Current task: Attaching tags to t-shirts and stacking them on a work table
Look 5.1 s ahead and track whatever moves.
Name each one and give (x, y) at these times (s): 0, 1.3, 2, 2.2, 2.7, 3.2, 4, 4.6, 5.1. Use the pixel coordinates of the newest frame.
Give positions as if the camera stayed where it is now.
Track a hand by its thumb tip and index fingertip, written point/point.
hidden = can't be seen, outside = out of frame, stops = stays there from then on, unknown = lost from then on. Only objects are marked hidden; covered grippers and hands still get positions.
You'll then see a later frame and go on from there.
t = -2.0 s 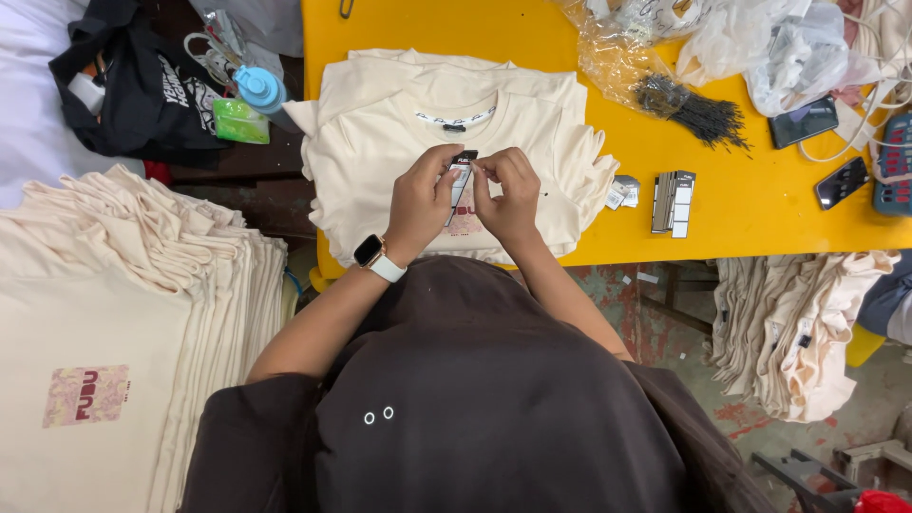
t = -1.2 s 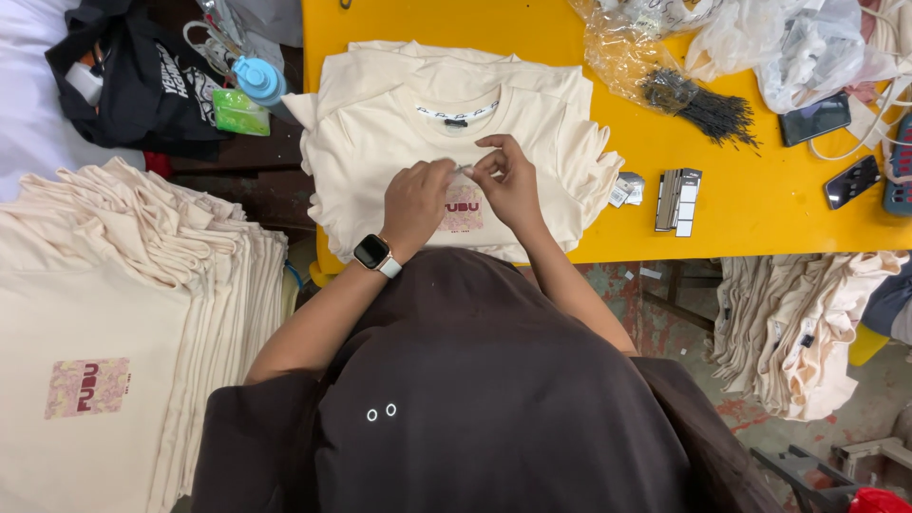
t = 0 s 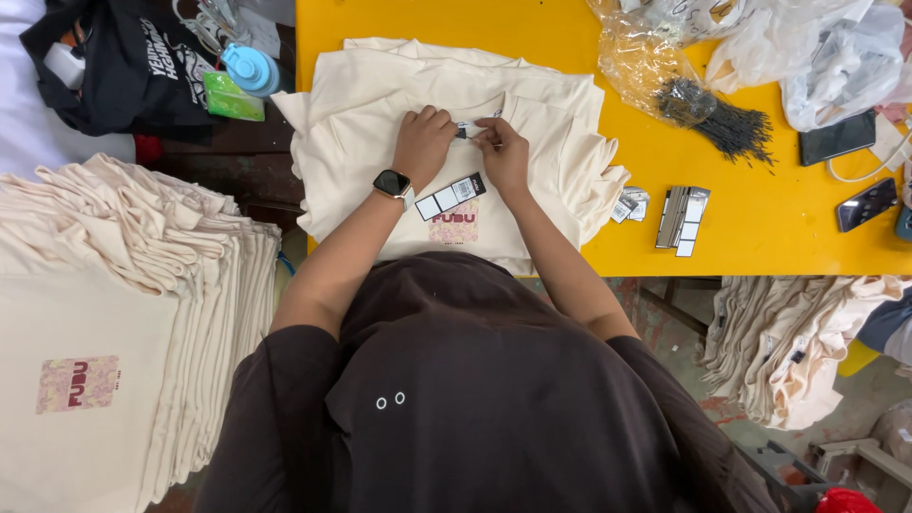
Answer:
cream FUBU t-shirt: (453, 182) (453, 182) (453, 182) (453, 182) (453, 182) (453, 182) (453, 182) (447, 190) (495, 252)
long black-and-white hang tag with barcode card: (450, 197) (450, 197) (434, 177) (434, 177) (434, 177) (433, 177) (441, 177) (441, 177) hidden
left hand: (458, 129)/(449, 137) (480, 202)/(483, 202) (433, 134)/(431, 134) (434, 134)/(433, 134) (435, 140)/(433, 138) (433, 139)/(431, 137) (379, 171)/(379, 167) (338, 259)/(324, 250) (245, 286)/(238, 260)
right hand: (475, 140)/(476, 123) (446, 134)/(449, 120) (445, 124)/(440, 127) (444, 125)/(439, 127) (445, 124)/(441, 127) (440, 127)/(437, 131) (567, 182)/(573, 174) (568, 230)/(579, 237) (775, 200)/(792, 175)

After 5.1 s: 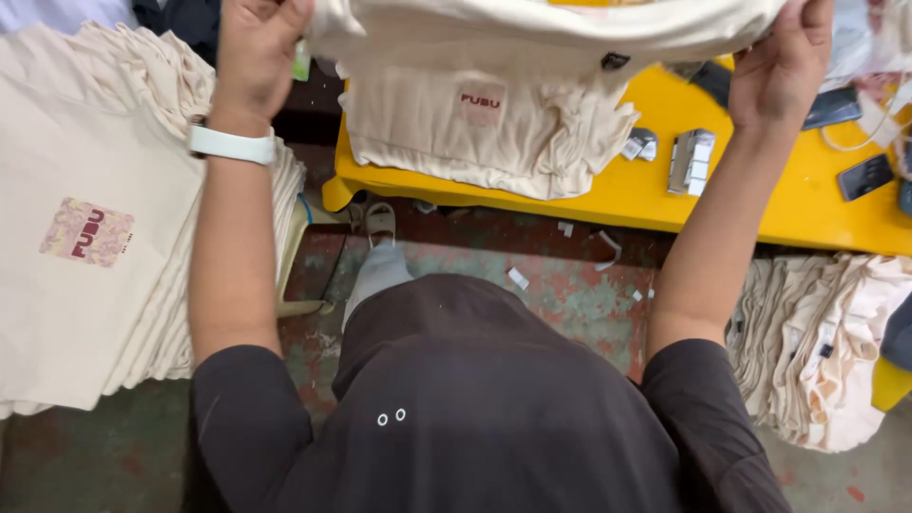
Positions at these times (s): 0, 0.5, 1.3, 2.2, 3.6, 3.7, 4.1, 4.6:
cream FUBU t-shirt: (534, 31) (479, 129) (351, 341) outside (110, 205) stops
small black barcode tag: hidden hidden hidden hidden (654, 142) (654, 142) (648, 138) (589, 140)
left hand: outside outside (147, 387)/(145, 379) unknown
right hand: (790, 4)/outside outside (508, 208)/(496, 203) outside (552, 135)/(554, 119) (583, 120)/(587, 108) (630, 151)/(644, 144) (693, 146)/(716, 143)

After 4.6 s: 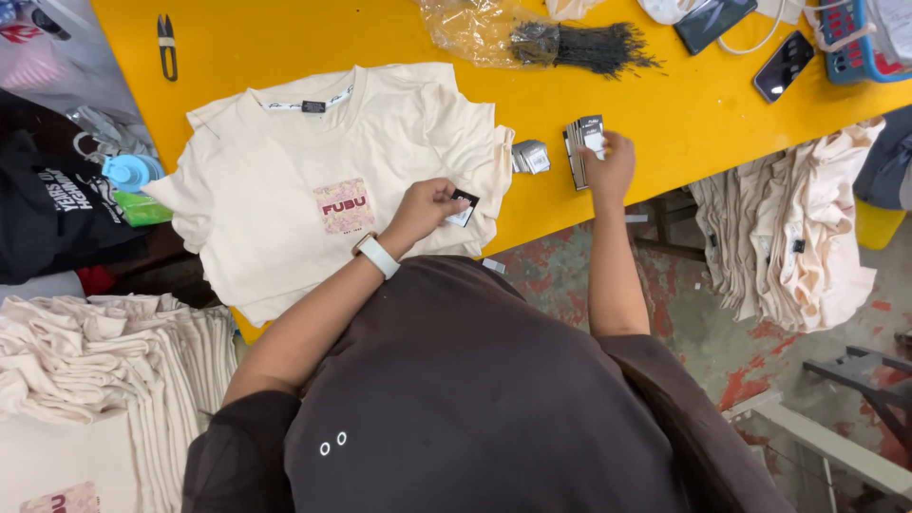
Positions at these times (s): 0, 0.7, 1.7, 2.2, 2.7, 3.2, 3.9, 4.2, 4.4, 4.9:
long black-and-white hang tag: (591, 147) (481, 175) (363, 222) (367, 232) (374, 240) (359, 195) hidden hidden hidden (287, 149)
small black barcode tag: (462, 208) (477, 143) hidden hidden hidden hidden hidden hidden hidden (280, 138)
thin black tag string: hidden hidden (618, 50) outside outside (396, 149) (353, 216) (344, 200) (343, 168) (343, 105)
left hand: (465, 206)/(460, 202) (479, 159)/(474, 157) (364, 206)/(353, 193) (370, 220)/(359, 203) (377, 228)/(368, 210) (369, 166)/(352, 148) (341, 225)/(350, 213) (331, 223)/(338, 212) (327, 205)/(327, 200) (323, 147)/(311, 137)
right hand: (575, 150)/(597, 137) (497, 168)/(499, 167) (614, 49)/(617, 47) outside outside (400, 149)/(410, 133) (360, 215)/(357, 205) (353, 212)/(337, 191) (346, 202)/(336, 199) (345, 91)/(346, 92)

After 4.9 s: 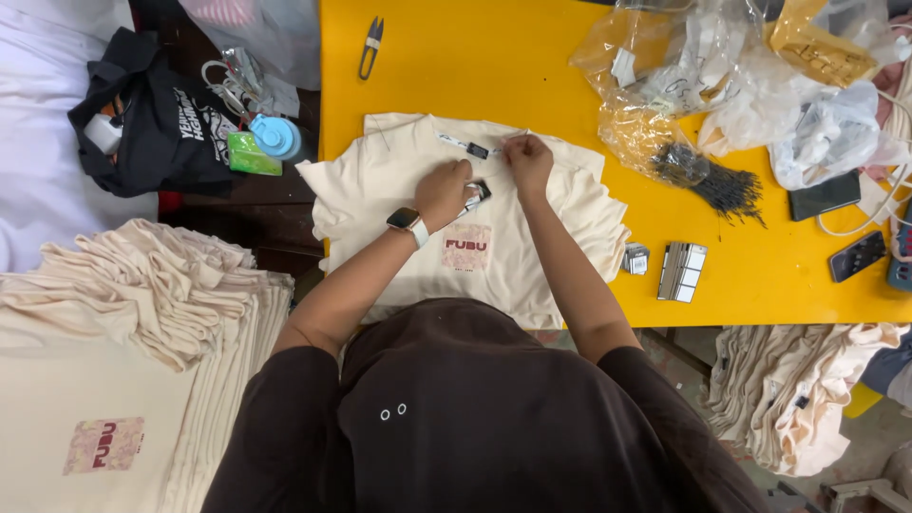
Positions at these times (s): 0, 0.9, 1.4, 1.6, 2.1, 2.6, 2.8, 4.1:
small black barcode tag: (477, 191) (495, 188) (495, 188) (495, 188) (495, 188) (495, 188) (495, 188) (476, 172)
thin black tag string: (499, 151) (497, 155) (495, 157) (495, 155) (489, 157) (494, 152) (497, 157) (467, 144)
left hand: (475, 187)/(468, 174) (470, 167)/(472, 160) (477, 169)/(476, 158) (479, 158)/(475, 160) (479, 161)/(478, 161) (482, 169)/(488, 166) (501, 226)/(514, 226) (462, 149)/(460, 148)
right hand: (507, 140)/(507, 142) (503, 165)/(499, 156) (504, 163)/(498, 155) (503, 164)/(501, 152) (491, 162)/(488, 151) (496, 162)/(496, 137) (493, 167)/(495, 150) (470, 137)/(472, 140)

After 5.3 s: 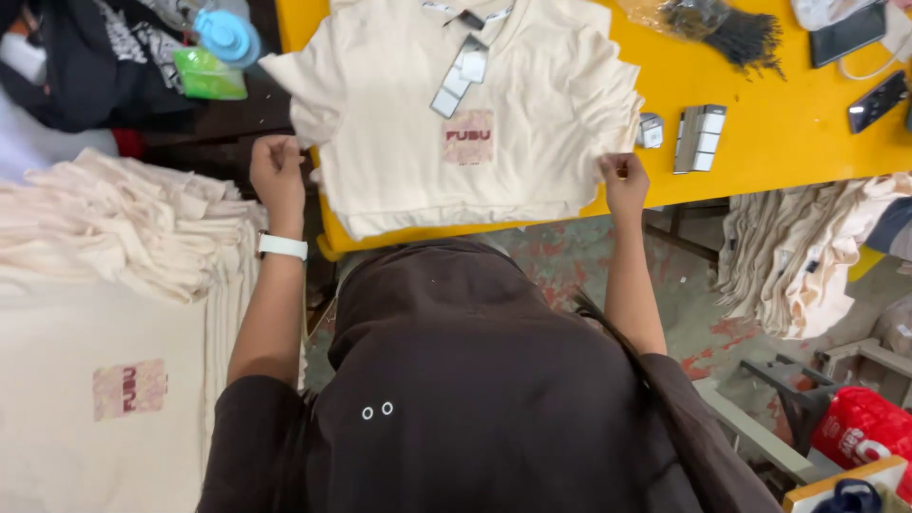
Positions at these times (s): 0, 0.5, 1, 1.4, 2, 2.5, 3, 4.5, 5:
cream FUBU t-shirt: (467, 120) (474, 123) (515, 142) (527, 282) (437, 361) (406, 448) outside (159, 353) (137, 350)
left hand: (290, 139)/(292, 140) (345, 163)/(333, 164) (320, 164)/(289, 168) (273, 285)/(216, 316) (336, 432)/(330, 421) outside outside (128, 387)/(59, 402) (121, 422)/(74, 418)
right hand: (608, 159)/(613, 164) (598, 171)/(604, 180) (723, 136)/(721, 150) (806, 199)/(820, 186) (615, 294)/(603, 287) (519, 307)/(506, 309) (156, 251)/(167, 246) (76, 282)/(22, 258) (210, 172)/(166, 148)

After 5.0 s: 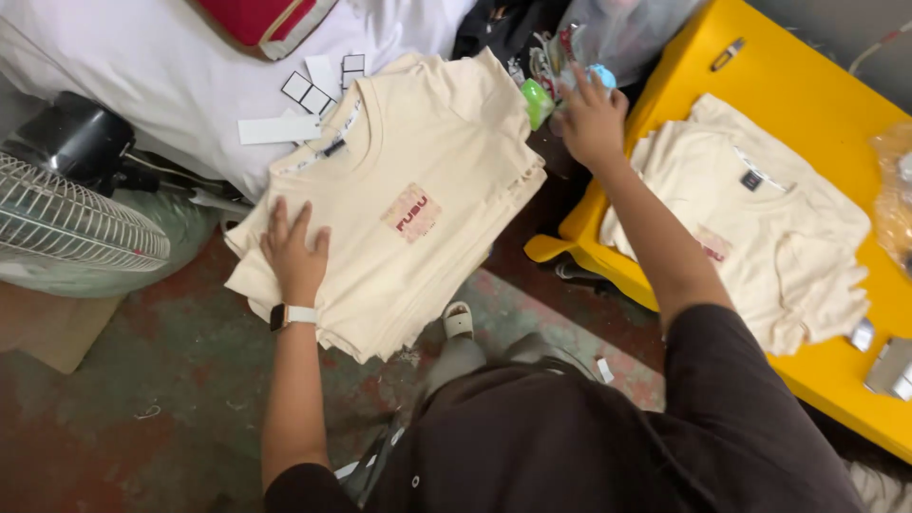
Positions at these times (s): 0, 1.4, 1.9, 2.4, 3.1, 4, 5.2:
small black barcode tag: (861, 335) (861, 335) (861, 335) (861, 335) (848, 330) (856, 335) (769, 299)
left hand: (332, 227)/(311, 198) (503, 143)/(500, 140) (615, 211)/(627, 185) (553, 267)/(551, 278) (775, 317)/(766, 311) (779, 332)/(768, 328) (759, 301)/(753, 298)
right hand: (556, 115)/(553, 82) (499, 179)/(493, 161) (609, 320)/(604, 316) (822, 338)/(838, 336) (821, 333)/(846, 339) (830, 338)/(855, 340) (871, 352)/(892, 359)

